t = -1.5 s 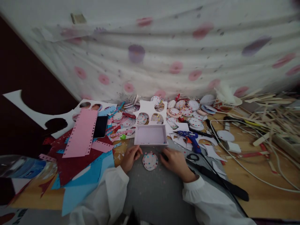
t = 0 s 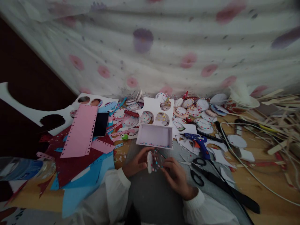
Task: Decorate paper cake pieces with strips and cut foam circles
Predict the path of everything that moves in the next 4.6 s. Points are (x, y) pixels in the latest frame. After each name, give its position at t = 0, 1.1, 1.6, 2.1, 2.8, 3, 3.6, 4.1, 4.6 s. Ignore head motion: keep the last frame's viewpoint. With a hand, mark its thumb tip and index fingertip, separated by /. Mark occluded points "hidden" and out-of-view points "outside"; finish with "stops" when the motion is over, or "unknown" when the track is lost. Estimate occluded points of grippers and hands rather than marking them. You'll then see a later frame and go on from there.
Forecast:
white cake piece with colored dots: (151, 162) (159, 164) (156, 164) (154, 163) stops
white open box: (155, 136) hidden hidden (80, 125) stops
white foam sheet with circular holes: (155, 111) (155, 111) (155, 111) (155, 111) (155, 114) (155, 111) (110, 83) (114, 101) (114, 101)
dark red dotted disc: (132, 114) (132, 114) (132, 114) (132, 114) (132, 114) (132, 114) (132, 114) (133, 114) (131, 103)
right hand: (163, 169)/(161, 168) (166, 164)/(165, 163) (167, 164)/(163, 162) (161, 169)/(157, 164) (160, 170)/(156, 169) stops

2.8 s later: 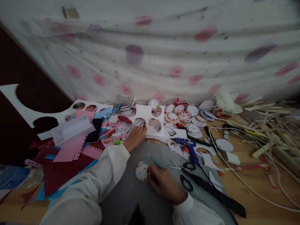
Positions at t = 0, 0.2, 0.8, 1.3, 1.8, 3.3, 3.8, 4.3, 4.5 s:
white foam sheet with circular holes: (148, 119) (147, 117) (104, 91) (110, 108) stops
dark red dotted disc: (124, 119) (124, 119) (124, 119) (126, 120) (124, 109) (131, 160) (129, 154) stops
plain white foam disc: hidden hidden hidden hidden hidden hidden hidden (198, 108) (186, 117)
left hand: (145, 135)/(147, 132) (143, 132)/(146, 131) (106, 102)/(106, 101) (122, 122)/(125, 118) (122, 111)/(122, 109) (127, 172)/(133, 160) (125, 165)/(130, 157) (146, 184)/(146, 159) (149, 181)/(149, 160)
right hand: (151, 176)/(147, 174) (151, 176)/(147, 175) (151, 176)/(148, 175) (151, 176)/(148, 175) (151, 176)/(148, 176) (197, 114)/(201, 113) unknown

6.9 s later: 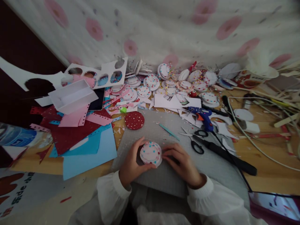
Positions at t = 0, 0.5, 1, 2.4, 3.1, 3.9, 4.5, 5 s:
white cake piece with colored dots: (150, 153) (169, 141) (175, 138) (157, 132) (158, 135) (147, 135) (160, 125) (171, 116)
white open box: (73, 96) (73, 96) (73, 96) (78, 105) (77, 102) stops
plain white foam disc: (157, 162) (153, 155) (161, 187) (144, 133) stops
left hand: (155, 166)/(143, 139) (158, 170)/(149, 140) (168, 190)/(162, 165) (83, 119)/(88, 118) (72, 113)/(78, 112) (69, 99)/(69, 99) (142, 115)/(145, 115) (153, 124)/(151, 127)
right hand: (164, 156)/(163, 157) (175, 150)/(173, 148) (181, 146)/(180, 146) (162, 135)/(158, 133) (162, 136)/(158, 134) (156, 133)/(155, 137) unknown

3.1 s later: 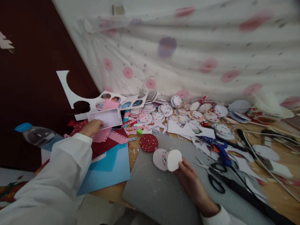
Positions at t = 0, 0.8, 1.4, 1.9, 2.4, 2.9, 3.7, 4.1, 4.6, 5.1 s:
white cake piece with colored dots: (174, 160) (163, 158) (176, 149) (186, 143) (174, 141) (181, 137) stops
plain white foam disc: (161, 159) (161, 159) (161, 159) (161, 159) (161, 159) (161, 159) (167, 158) (164, 154) (167, 159) (171, 162)
left hand: (100, 128)/(103, 128) (102, 117)/(101, 117) (161, 138)/(162, 138) (171, 148)/(168, 151) (172, 153)/(168, 150) (172, 157)/(173, 150) (161, 139)/(163, 143) (154, 136)/(157, 143) (173, 173)/(174, 149) (172, 166)/(172, 159)
right hand: (179, 162)/(174, 159) (172, 158)/(171, 161) unknown

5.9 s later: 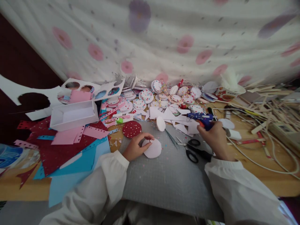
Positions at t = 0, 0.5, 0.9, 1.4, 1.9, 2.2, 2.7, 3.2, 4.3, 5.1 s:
plain white foam disc: (152, 148) (152, 148) (152, 148) (149, 143) (154, 150) (150, 141) (147, 141) stops
blue hot glue gun: (202, 119) (187, 121) (188, 122) (197, 119) (187, 123) (176, 128) (181, 129) (171, 142) (171, 143) (171, 144)
left hand: (151, 143)/(153, 139) (147, 134)/(150, 135) (147, 138)/(146, 135) (150, 144)/(145, 146) (149, 150)/(144, 155) (148, 134)/(151, 136) (151, 158)/(151, 129) (152, 163)/(151, 130) stops
right hand: (198, 126)/(208, 123) (180, 127)/(186, 127) (179, 126)/(186, 128) (184, 123)/(188, 125) (178, 130)/(178, 129) (170, 135)/(169, 136) (171, 137)/(172, 140) (168, 147)/(171, 148) (168, 146)/(174, 148) (169, 146)/(175, 148)

